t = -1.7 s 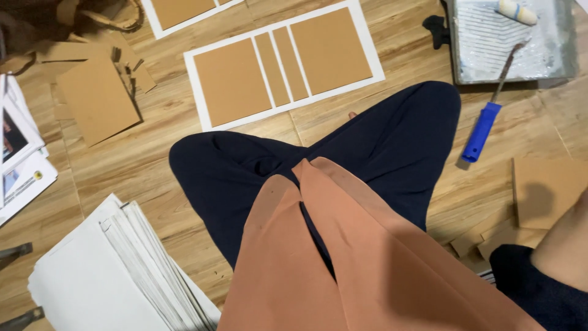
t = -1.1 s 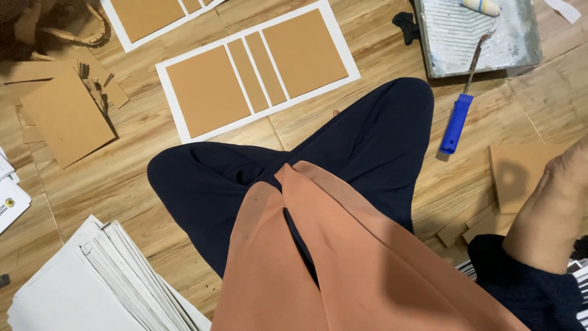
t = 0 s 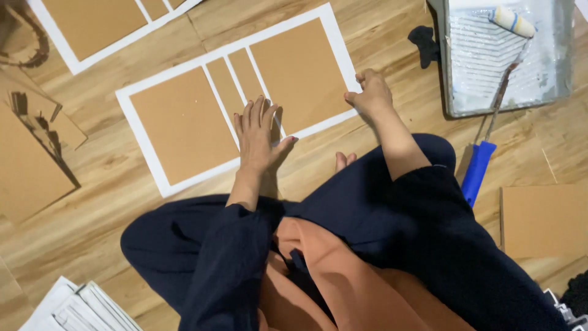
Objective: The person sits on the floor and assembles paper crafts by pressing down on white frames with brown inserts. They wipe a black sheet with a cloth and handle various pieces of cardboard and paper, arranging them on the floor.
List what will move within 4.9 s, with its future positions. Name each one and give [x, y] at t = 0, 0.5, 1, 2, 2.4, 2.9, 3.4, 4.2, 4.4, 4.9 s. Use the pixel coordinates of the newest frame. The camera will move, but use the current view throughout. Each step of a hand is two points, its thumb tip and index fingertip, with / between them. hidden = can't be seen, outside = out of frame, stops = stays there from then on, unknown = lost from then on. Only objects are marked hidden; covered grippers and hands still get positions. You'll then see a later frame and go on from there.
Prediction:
left hand: [293, 138]/[276, 106] [274, 136]/[261, 103] [272, 135]/[249, 100] [267, 134]/[244, 100] stops
right hand: [347, 97]/[358, 80] [334, 93]/[335, 82] [336, 92]/[333, 94] [328, 99]/[325, 101] [328, 100]/[325, 101] [327, 99]/[324, 100] [322, 109]/[326, 105] [336, 114]/[334, 113] stops

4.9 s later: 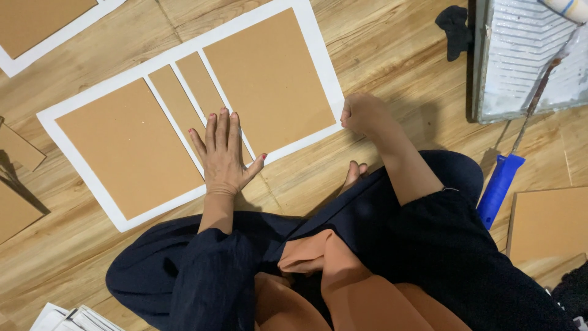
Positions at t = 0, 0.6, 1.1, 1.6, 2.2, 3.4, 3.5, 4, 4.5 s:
right hand: [346, 121]/[344, 123] [345, 120]/[344, 121] [365, 105]/[362, 87] [321, 123]/[313, 89] [310, 127]/[313, 74] [258, 160]/[238, 123] [258, 162]/[237, 123] stops

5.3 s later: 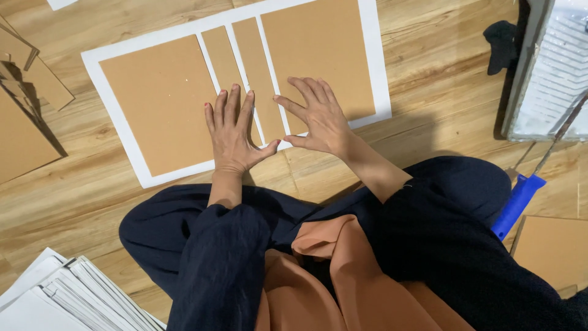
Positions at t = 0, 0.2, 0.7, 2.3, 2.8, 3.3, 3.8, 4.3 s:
right hand: [283, 139]/[274, 98] [284, 139]/[275, 98] [284, 138]/[274, 98] outside outside outside [306, 158]/[317, 126] [264, 137]/[272, 92]

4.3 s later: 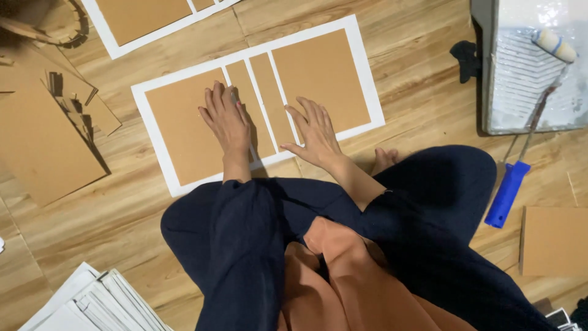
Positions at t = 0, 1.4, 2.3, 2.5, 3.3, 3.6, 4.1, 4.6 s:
left hand: [235, 101]/[231, 87] [235, 104]/[232, 85] [264, 121]/[242, 89] [264, 122]/[242, 89] [263, 123]/[245, 90] [262, 123]/[245, 89] [263, 122]/[246, 89] [236, 121]/[233, 98]
right hand: [281, 145]/[286, 107] [292, 126]/[295, 99] stops

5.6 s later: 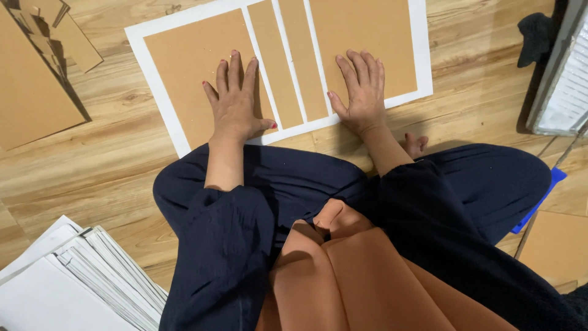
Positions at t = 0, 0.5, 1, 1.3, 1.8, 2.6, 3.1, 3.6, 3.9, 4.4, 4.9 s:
white-bordered cover sheet with brown cardboard panels and black back: [288, 62] [288, 62] [288, 62] [288, 62] [288, 62] [288, 62] [288, 62] [275, 76] [279, 80] [313, 80] outside
left hand: [272, 125]/[253, 59] [277, 107]/[256, 55] [284, 102]/[275, 53] [279, 99]/[273, 38] [283, 98]/[275, 15] [309, 107]/[302, 23] [310, 89]/[310, 34] [382, 157]/[369, 103] [350, 116]/[359, 90] [375, 119]/[388, 63] [529, 97]/[483, 62]
right hand: [331, 92]/[338, 59] [331, 91]/[341, 59] [318, 88]/[307, 51] [315, 88]/[304, 35] [319, 85]/[280, 5] [363, 92]/[356, 26] [372, 80]/[386, 20] [391, 97]/[408, 76] [399, 115]/[411, 89] [379, 129]/[385, 106] [509, 105]/[561, 73]

